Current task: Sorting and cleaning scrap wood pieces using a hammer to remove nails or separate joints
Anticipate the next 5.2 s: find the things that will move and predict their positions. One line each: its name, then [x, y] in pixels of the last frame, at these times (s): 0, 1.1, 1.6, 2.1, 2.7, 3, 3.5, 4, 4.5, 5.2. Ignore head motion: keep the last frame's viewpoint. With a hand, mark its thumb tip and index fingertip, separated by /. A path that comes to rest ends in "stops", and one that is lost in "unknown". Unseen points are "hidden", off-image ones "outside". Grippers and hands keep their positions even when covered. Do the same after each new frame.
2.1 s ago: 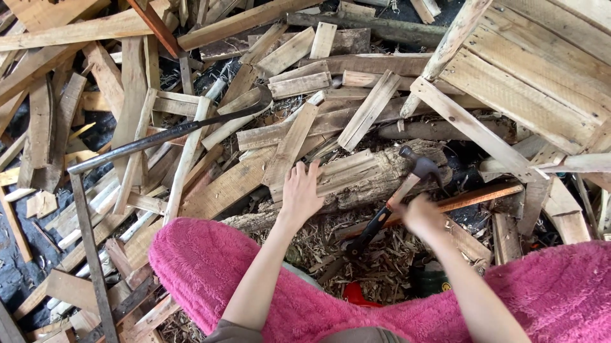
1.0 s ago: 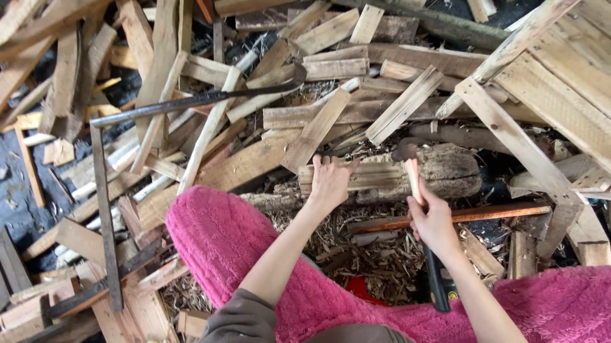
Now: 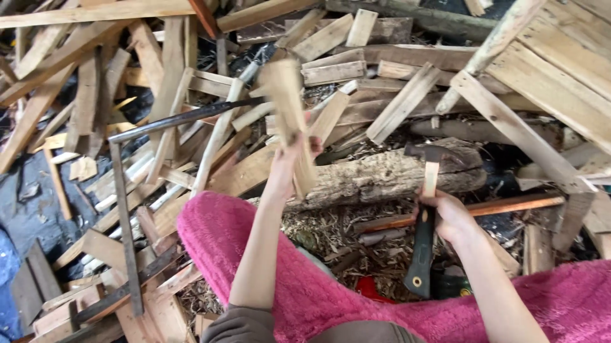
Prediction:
claw hammer with black grip: [426, 214] [397, 235] [389, 242] [387, 242] [374, 240] [377, 239] [390, 252] [384, 235] [374, 253] [392, 237]
wide cracked wooden board: [291, 129] [302, 124] [302, 121] [266, 140] [265, 146] [267, 129] [380, 172] [280, 132] [244, 133] [258, 133]
left hand: [301, 133]/[306, 121] [305, 133]/[323, 109] [309, 133]/[320, 110] [273, 126]/[280, 120] [257, 132]/[260, 126] [291, 127]/[289, 104] [386, 193]/[373, 140] [289, 122]/[288, 113] [235, 115]/[237, 103] [262, 122]/[275, 101]
right hand: [420, 195]/[419, 191] [381, 232]/[390, 251] [374, 242]/[388, 258] [363, 239]/[374, 252] [355, 237]/[362, 252] [364, 230]/[366, 249] [370, 221]/[374, 239] [365, 231]/[369, 236] [367, 246]/[363, 238] [375, 229]/[377, 246]

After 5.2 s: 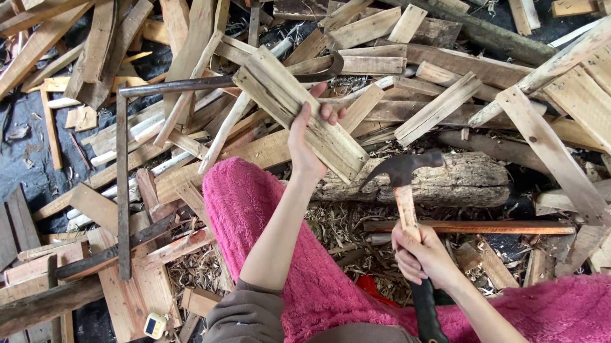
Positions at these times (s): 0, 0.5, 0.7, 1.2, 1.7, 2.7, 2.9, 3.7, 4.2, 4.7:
claw hammer with black grip: [413, 243] [405, 245] [402, 245] [397, 240] [390, 238] [408, 242] [401, 240] [406, 239] [403, 220] [419, 236]
wide cracked wooden board: [301, 114] [321, 113] [325, 118] [323, 122] [308, 121] [301, 123] [287, 118] [296, 135] [289, 117] [342, 125]
left hand: [307, 104]/[323, 85] [338, 117]/[353, 99] [352, 127]/[358, 107] [340, 125]/[344, 112] [314, 111]/[322, 106] [286, 105]/[305, 82] [299, 116]/[311, 85] [297, 119]/[295, 115] [284, 103]/[298, 75] [354, 123]/[368, 111]
right hand: [397, 232]/[396, 249] [389, 234]/[387, 252] [387, 234]/[388, 246] [392, 238]/[392, 231] [383, 234]/[383, 229] [395, 241]/[404, 257] [388, 236]/[397, 251] [393, 228]/[395, 214] [406, 223]/[401, 209] [401, 226]/[391, 233]

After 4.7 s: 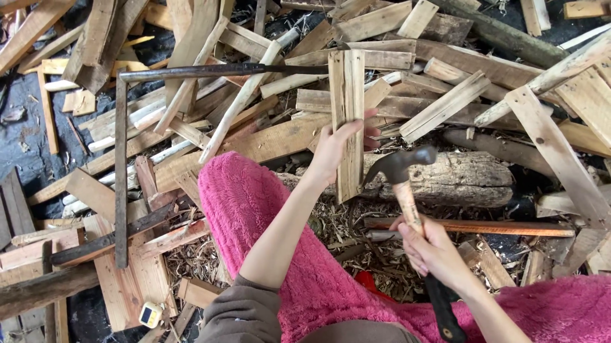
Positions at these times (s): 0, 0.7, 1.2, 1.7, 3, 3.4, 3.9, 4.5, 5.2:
claw hammer with black grip: [420, 238] [403, 247] [404, 241] [404, 235] [411, 251] [404, 257] [431, 239] [429, 180] [435, 171]
wide cracked wooden board: [347, 124] [355, 128] [317, 125] [317, 132] [433, 177] [417, 160] [330, 130] [352, 134] [411, 177]
left hand: [360, 122]/[374, 111] [367, 129]/[378, 121] [321, 98]/[338, 101] [298, 106]/[324, 100] [418, 182]/[429, 150] [415, 164]/[428, 139] [325, 104]/[342, 97] [307, 100]/[382, 101] [392, 160]/[449, 164]
right hand: [403, 228]/[392, 234] [387, 239]/[385, 251] [383, 236]/[387, 246] [389, 232]/[389, 243] [392, 224]/[395, 239] [384, 233]/[386, 247] [410, 221]/[414, 236] [430, 170]/[420, 192] [407, 215]/[404, 207]

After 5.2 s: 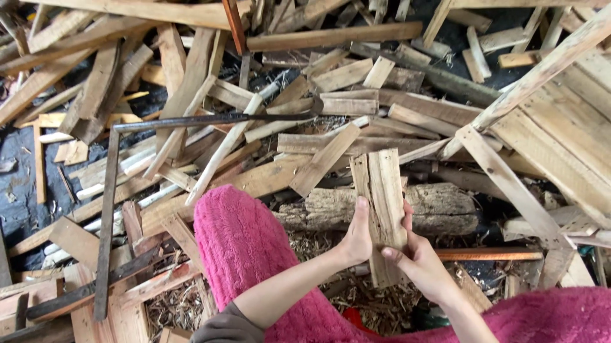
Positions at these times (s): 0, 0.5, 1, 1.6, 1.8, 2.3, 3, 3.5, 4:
wide cracked wooden board: [382, 215] [383, 220] [388, 213] [406, 241] [421, 251] [537, 288] outside outside outside
left hand: [360, 201]/[409, 202] [381, 196]/[380, 203] [371, 205]/[376, 206] [414, 260]/[416, 247] [432, 299]/[434, 286] [382, 250]/[407, 219] [375, 187]/[384, 172] [369, 186]/[376, 180] [374, 188]/[380, 188]
right hand: [384, 251]/[382, 244] [384, 254]/[379, 246] [401, 243]/[401, 224] [414, 236]/[412, 225] [419, 240]/[424, 217] [555, 297]/[552, 270] outside outside outside

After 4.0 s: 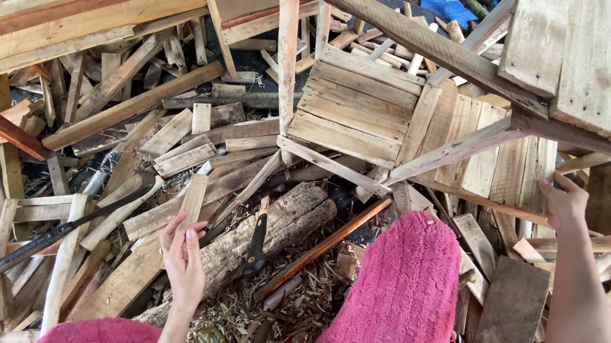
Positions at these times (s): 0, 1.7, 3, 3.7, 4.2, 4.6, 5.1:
smooth tan wooden slat: [191, 205] [191, 205] [210, 196] [213, 208] [207, 166] [211, 159] [233, 143]
pale grooved wooden slat: [246, 193] [246, 193] [246, 193] [263, 155] [258, 155] [260, 147] [265, 168]
left hand: [194, 232]/[206, 226] [152, 220]/[154, 211] [176, 233]/[179, 229] [172, 240]/[169, 240] [181, 225]/[175, 218] [190, 221]/[183, 214] [192, 209]/[190, 196]

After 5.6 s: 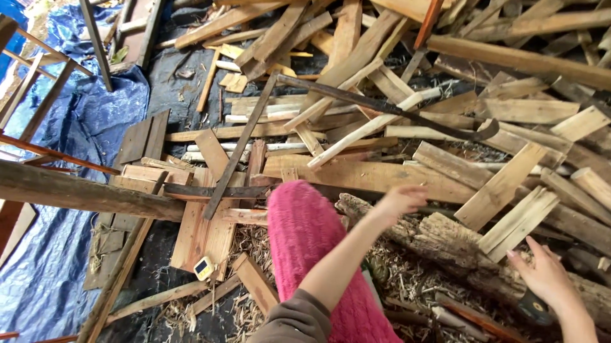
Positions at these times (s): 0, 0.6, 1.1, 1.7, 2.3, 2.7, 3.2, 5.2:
narrow slat with nails and split end: [289, 174] [289, 174] [289, 174] [288, 191] [299, 194] [407, 184] outside hidden
left hand: [424, 198]/[431, 188] [302, 142]/[302, 142] [265, 204]/[269, 202] [298, 217]/[289, 215] [309, 217]/[309, 208] [393, 221]/[397, 200] outside unknown
right hand: [509, 250]/[528, 236] [505, 263]/[521, 255] [506, 250]/[511, 239] [513, 257]/[515, 252] [536, 258]/[540, 244] [476, 234]/[483, 200] outside unknown

